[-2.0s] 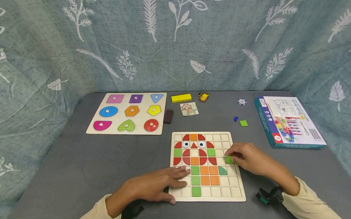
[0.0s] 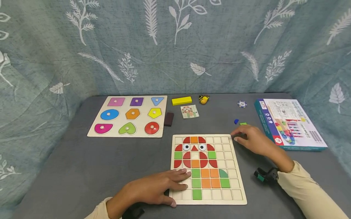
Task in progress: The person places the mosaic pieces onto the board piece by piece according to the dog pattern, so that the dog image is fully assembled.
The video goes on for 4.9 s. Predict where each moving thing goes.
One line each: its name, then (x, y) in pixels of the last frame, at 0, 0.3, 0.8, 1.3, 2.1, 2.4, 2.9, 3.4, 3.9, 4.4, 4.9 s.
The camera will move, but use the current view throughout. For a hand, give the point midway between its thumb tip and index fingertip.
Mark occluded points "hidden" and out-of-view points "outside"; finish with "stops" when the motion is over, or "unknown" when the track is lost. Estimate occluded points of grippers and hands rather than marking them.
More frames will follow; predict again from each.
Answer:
green square mosaic tile: (243, 124) (243, 124) (244, 126) (243, 126) (241, 133) (235, 140) (228, 159) (227, 176) (228, 194) stops
right hand: (225, 136) (228, 130) (233, 126) (232, 124) (231, 131) (226, 137) (218, 154) (217, 171) (217, 188) (217, 187) (216, 158)

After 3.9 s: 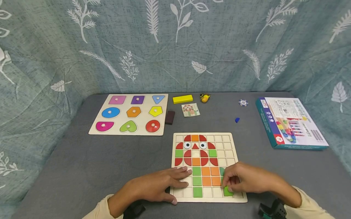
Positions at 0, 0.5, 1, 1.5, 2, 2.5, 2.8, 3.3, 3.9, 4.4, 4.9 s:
small blue mosaic piece: (237, 120) (237, 120) (237, 120) (237, 120) (237, 120) (236, 123) (236, 125) (230, 140) (230, 164) (232, 174) (232, 175)
right hand: (217, 186) (217, 185) (217, 156) (225, 127) (227, 121) (225, 121) (227, 124) (221, 139) (222, 162) (223, 171) (223, 171)

